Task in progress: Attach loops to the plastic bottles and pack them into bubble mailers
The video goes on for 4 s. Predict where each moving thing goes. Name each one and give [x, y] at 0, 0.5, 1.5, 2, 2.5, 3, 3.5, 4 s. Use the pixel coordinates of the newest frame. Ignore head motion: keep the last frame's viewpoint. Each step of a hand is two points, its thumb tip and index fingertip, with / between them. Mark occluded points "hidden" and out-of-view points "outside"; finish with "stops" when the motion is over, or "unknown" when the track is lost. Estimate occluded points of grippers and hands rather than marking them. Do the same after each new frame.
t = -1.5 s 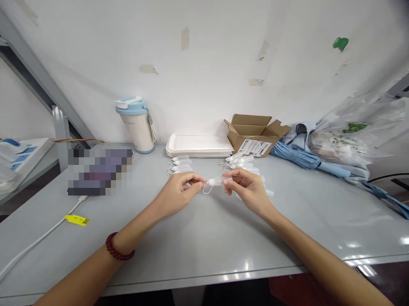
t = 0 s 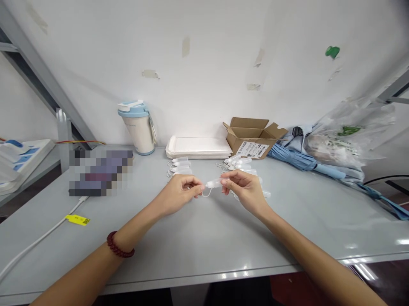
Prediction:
small clear plastic bottle with white cap and loop: [215, 184] [211, 183] [181, 160] hidden hidden hidden hidden hidden
small clear plastic bottle with white cap and loop: hidden hidden [241, 161] [247, 155] [220, 174] stops
left hand: [206, 187]/[205, 194] [201, 183]/[200, 189] [167, 165]/[171, 161] [181, 167]/[184, 166] [202, 178]/[205, 179] [205, 185]/[208, 189] stops
right hand: [222, 180]/[222, 180] [219, 182]/[219, 181] [249, 161]/[243, 158] [253, 156]/[252, 152] [228, 176]/[225, 171] stops

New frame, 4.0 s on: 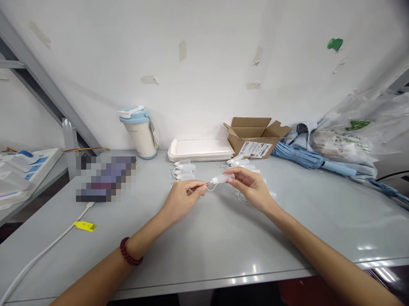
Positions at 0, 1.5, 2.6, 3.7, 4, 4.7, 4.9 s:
small clear plastic bottle with white cap and loop: [221, 178] [219, 185] [217, 186] [217, 184] [216, 189] [189, 160] [186, 168]
left hand: [206, 187]/[210, 191] [205, 191]/[208, 200] [205, 192]/[209, 202] [206, 189]/[208, 192] [203, 191]/[204, 198] [176, 164]/[176, 167] [175, 169]/[177, 171]
right hand: [227, 179]/[225, 175] [226, 185]/[222, 182] [224, 186]/[220, 183] [224, 184]/[220, 180] [222, 190]/[220, 190] [249, 167]/[245, 170] [252, 172]/[251, 175]

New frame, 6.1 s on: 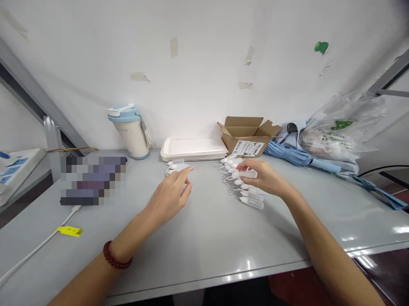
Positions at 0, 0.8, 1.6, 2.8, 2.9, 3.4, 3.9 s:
small clear plastic bottle with white cap and loop: [247, 173] [219, 185] [219, 185] [214, 190] [213, 190] [214, 190] [173, 156]
left hand: [188, 184]/[194, 169] [202, 191]/[204, 198] [204, 189]/[206, 196] [205, 190]/[205, 199] [205, 191]/[204, 197] [206, 191]/[205, 201] [164, 160]/[165, 162]
right hand: [242, 177]/[239, 173] [220, 176]/[219, 183] [222, 177]/[219, 184] [217, 184]/[214, 191] [217, 186]/[213, 190] [216, 184]/[214, 186] [242, 160]/[241, 163]

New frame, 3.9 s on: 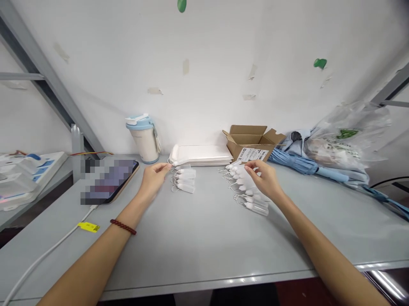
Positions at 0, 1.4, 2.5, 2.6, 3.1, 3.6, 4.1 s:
small clear plastic bottle with white cap and loop: hidden [244, 167] [245, 161] [241, 162] [223, 177] [221, 179] [219, 180]
left hand: [173, 164]/[173, 166] [184, 171]/[184, 168] [194, 176]/[194, 174] [194, 177]/[195, 174] [203, 181]/[206, 189] [205, 186]/[207, 192] [206, 187]/[206, 194]
right hand: [246, 166]/[246, 169] [246, 165]/[239, 164] [253, 161]/[250, 159] [250, 162]/[247, 159] [234, 175]/[230, 172] [230, 178]/[226, 175] [230, 179]/[226, 175]

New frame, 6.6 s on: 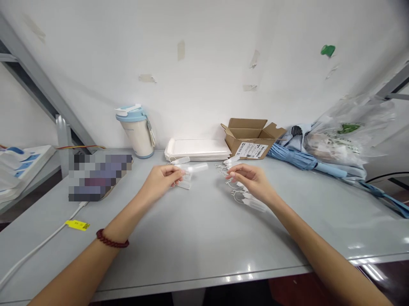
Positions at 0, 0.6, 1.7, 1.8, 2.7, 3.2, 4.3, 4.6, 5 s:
small clear plastic bottle with white cap and loop: [197, 168] [183, 163] hidden hidden hidden hidden hidden hidden hidden
small clear plastic bottle with white cap and loop: hidden hidden [236, 160] [236, 159] [214, 171] [211, 175] [211, 179] stops
left hand: [187, 171]/[185, 178] [172, 163]/[169, 157] [186, 173]/[185, 168] [186, 172]/[185, 168] [196, 176]/[199, 180] [200, 179]/[201, 185] [201, 185]/[202, 194] [201, 191]/[201, 201] [203, 190]/[204, 195]
right hand: [231, 173]/[229, 174] [241, 166]/[238, 160] [237, 162]/[231, 159] [235, 162]/[230, 159] [221, 171]/[218, 169] [217, 173]/[214, 173] [217, 174]/[215, 178] stops

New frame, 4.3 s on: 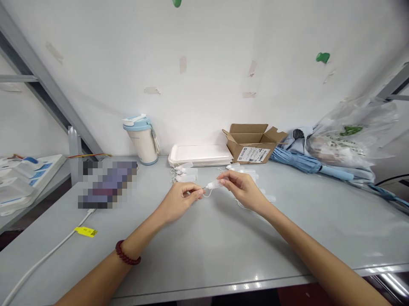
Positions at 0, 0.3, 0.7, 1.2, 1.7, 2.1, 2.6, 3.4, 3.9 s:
small clear plastic bottle with white cap and loop: [215, 184] [213, 190] [213, 187] [213, 188] [213, 187] [213, 185] [212, 187] [197, 168] [190, 170]
left hand: [205, 190]/[206, 200] [205, 196]/[205, 207] [207, 195]/[208, 200] [204, 193]/[202, 201] [205, 192]/[204, 198] [205, 190]/[204, 194] [205, 189]/[202, 197] [185, 171]/[184, 175] [181, 172]/[181, 170]
right hand: [220, 179]/[218, 183] [219, 184]/[216, 188] [220, 182]/[216, 184] [219, 183]/[216, 186] [219, 183]/[215, 186] [220, 182]/[216, 184] [219, 184]/[215, 186] [236, 167]/[233, 169] [245, 166]/[241, 164]

